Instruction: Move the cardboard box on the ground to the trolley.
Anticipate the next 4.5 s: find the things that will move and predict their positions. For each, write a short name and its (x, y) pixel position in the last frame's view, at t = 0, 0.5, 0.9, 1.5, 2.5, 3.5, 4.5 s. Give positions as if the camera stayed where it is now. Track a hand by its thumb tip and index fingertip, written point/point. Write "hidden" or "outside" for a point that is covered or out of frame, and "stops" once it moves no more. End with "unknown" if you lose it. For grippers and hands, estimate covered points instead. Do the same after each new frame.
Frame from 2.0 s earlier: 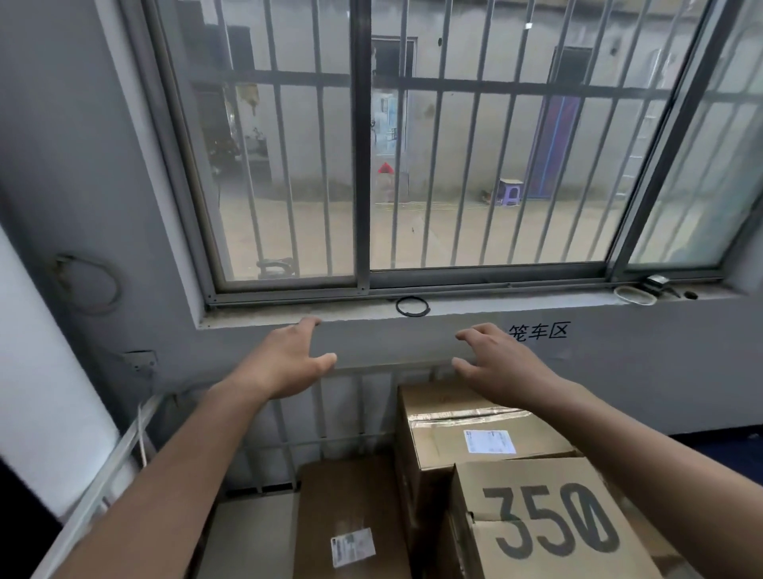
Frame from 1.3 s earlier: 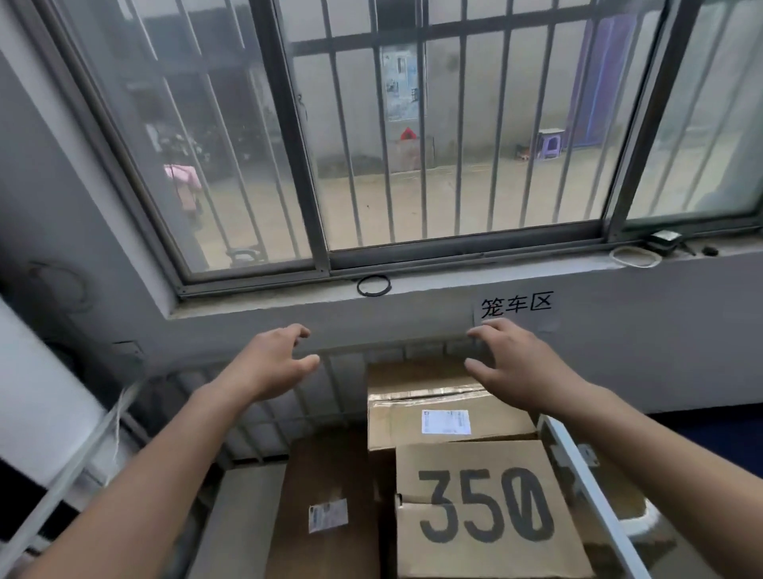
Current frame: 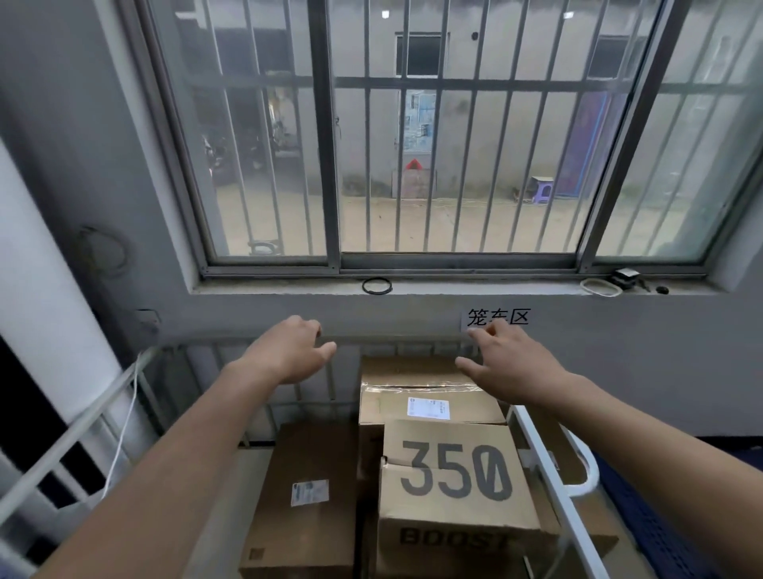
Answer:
left hand: (334, 339)/(318, 331) (432, 326)/(412, 334) (512, 306)/(486, 297) (533, 300)/(502, 293) (611, 305)/(586, 301) (556, 459)/(538, 450) (530, 487)/(515, 471)
right hand: (455, 357)/(466, 330) (549, 342)/(547, 330) (637, 318)/(629, 309) (642, 323)/(633, 309) (696, 338)/(679, 322) (612, 450)/(601, 434) (573, 479)/(570, 468)

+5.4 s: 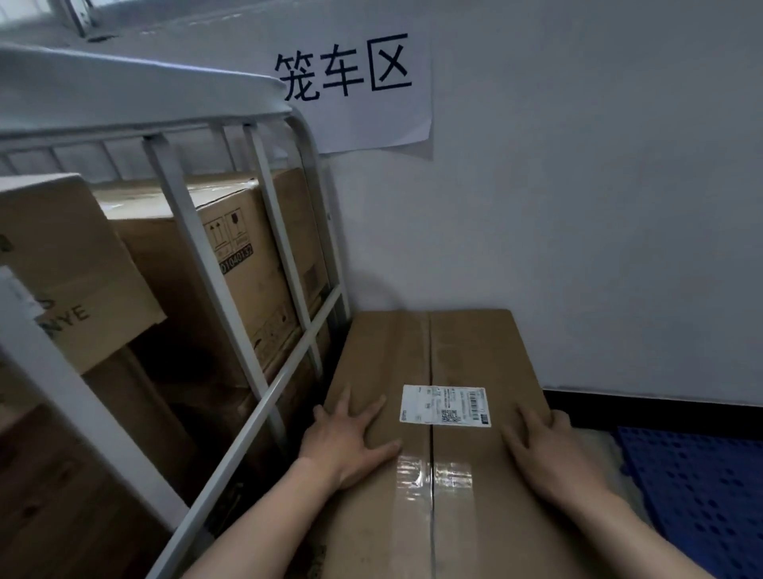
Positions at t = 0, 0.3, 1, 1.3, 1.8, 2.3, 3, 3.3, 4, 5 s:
brown cardboard box with white label and wrinkled tape: (432, 442) (429, 436) (440, 427) (443, 385) outside outside hidden hidden hidden outside
left hand: (401, 446)/(384, 394) (399, 437)/(377, 386) (414, 424)/(382, 372) (416, 374)/(377, 321) outside unknown
right hand: (505, 422)/(519, 402) (489, 412)/(510, 390) (480, 402)/(515, 401) (489, 354)/(535, 347) outside outside unknown

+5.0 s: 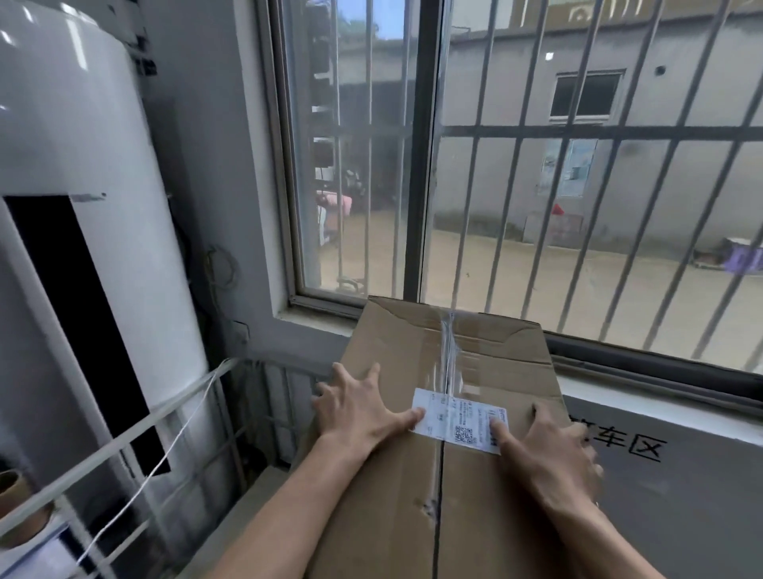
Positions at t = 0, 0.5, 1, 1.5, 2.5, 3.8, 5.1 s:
brown cardboard box with white label and wrinkled tape: (444, 444) (400, 411) (475, 424) (456, 424) (241, 350) (286, 412) (311, 492)
left hand: (423, 409)/(372, 361) (408, 377)/(370, 349) (426, 384)/(392, 351) (428, 397)/(382, 356) (300, 374)/(287, 341) (298, 439)/(279, 402) (313, 515)/(301, 474)
right hand: (492, 417)/(534, 415) (479, 406)/(525, 406) (508, 413)/(551, 413) (473, 411)/(537, 416) (315, 373)/(378, 383) (319, 443)/(365, 439) (348, 528)/(372, 527)

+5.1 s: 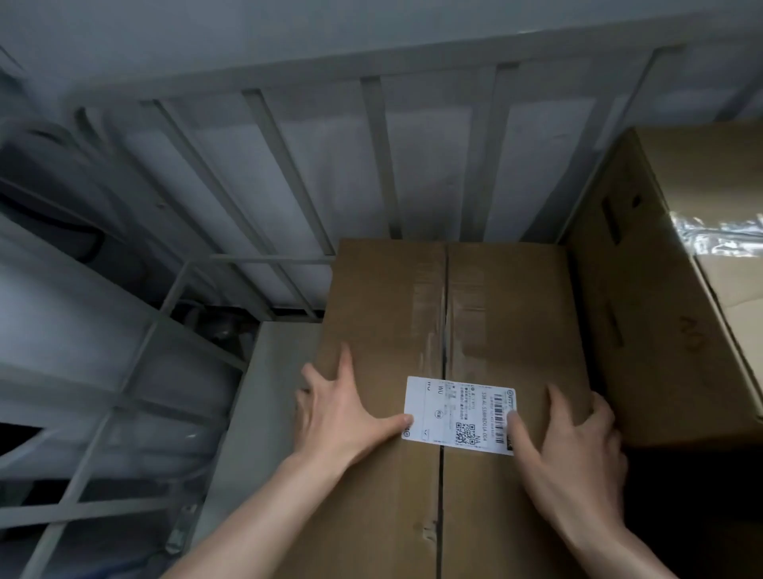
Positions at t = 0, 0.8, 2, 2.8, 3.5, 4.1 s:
brown cardboard box with white label and wrinkled tape: (444, 430) (439, 419) (504, 424) stops
left hand: (413, 418)/(340, 340) (415, 413)/(344, 341) (361, 394)/(332, 345) unknown
right hand: (511, 415)/(554, 388) (509, 416)/(548, 398) (499, 425)/(527, 381) unknown

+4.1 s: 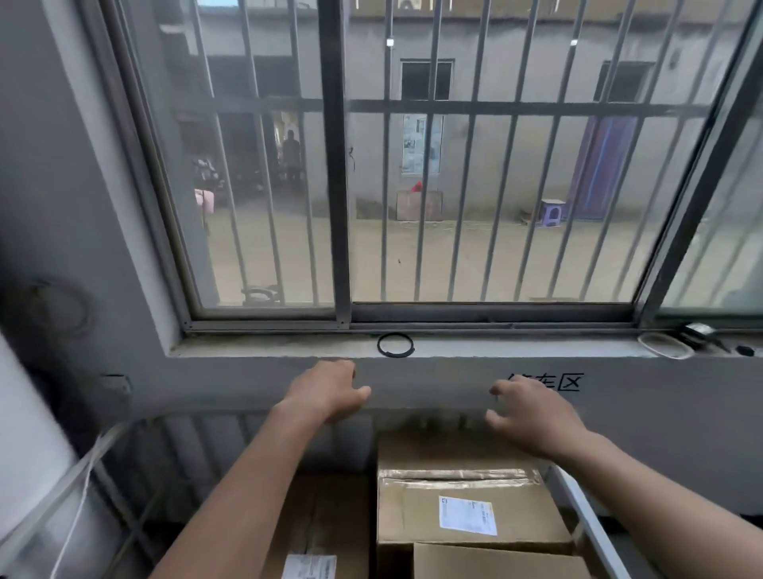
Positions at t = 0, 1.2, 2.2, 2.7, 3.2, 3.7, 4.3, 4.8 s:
left hand: (367, 387)/(352, 371) (498, 426)/(468, 395) (682, 426)/(632, 398) outside/(723, 409) outside/(722, 430) outside outside/(694, 569) outside
right hand: (486, 409)/(492, 398) (674, 478)/(664, 430) outside outside outside outside outside outside

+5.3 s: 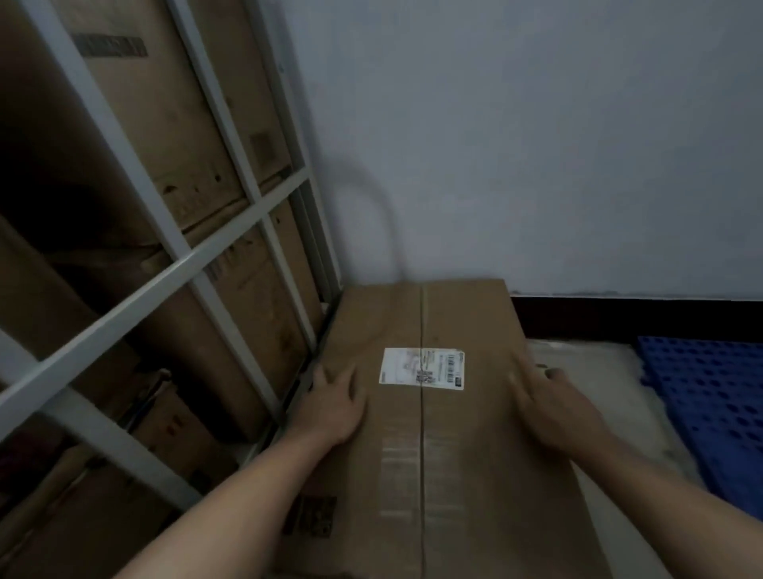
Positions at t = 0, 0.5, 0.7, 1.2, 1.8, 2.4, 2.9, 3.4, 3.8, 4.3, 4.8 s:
brown cardboard box with red-stamped white label: (422, 406) (422, 406) (422, 401) (450, 422) (504, 282) hidden hidden hidden hidden hidden hidden
left hand: (365, 380)/(351, 360) (366, 376)/(342, 355) (365, 381)/(340, 354) (391, 393)/(356, 363) (436, 193)/(372, 173) unknown
right hand: (511, 374)/(517, 345) (491, 368)/(499, 345) (482, 374)/(497, 346) (512, 419)/(536, 376) (620, 191)/(643, 180) unknown

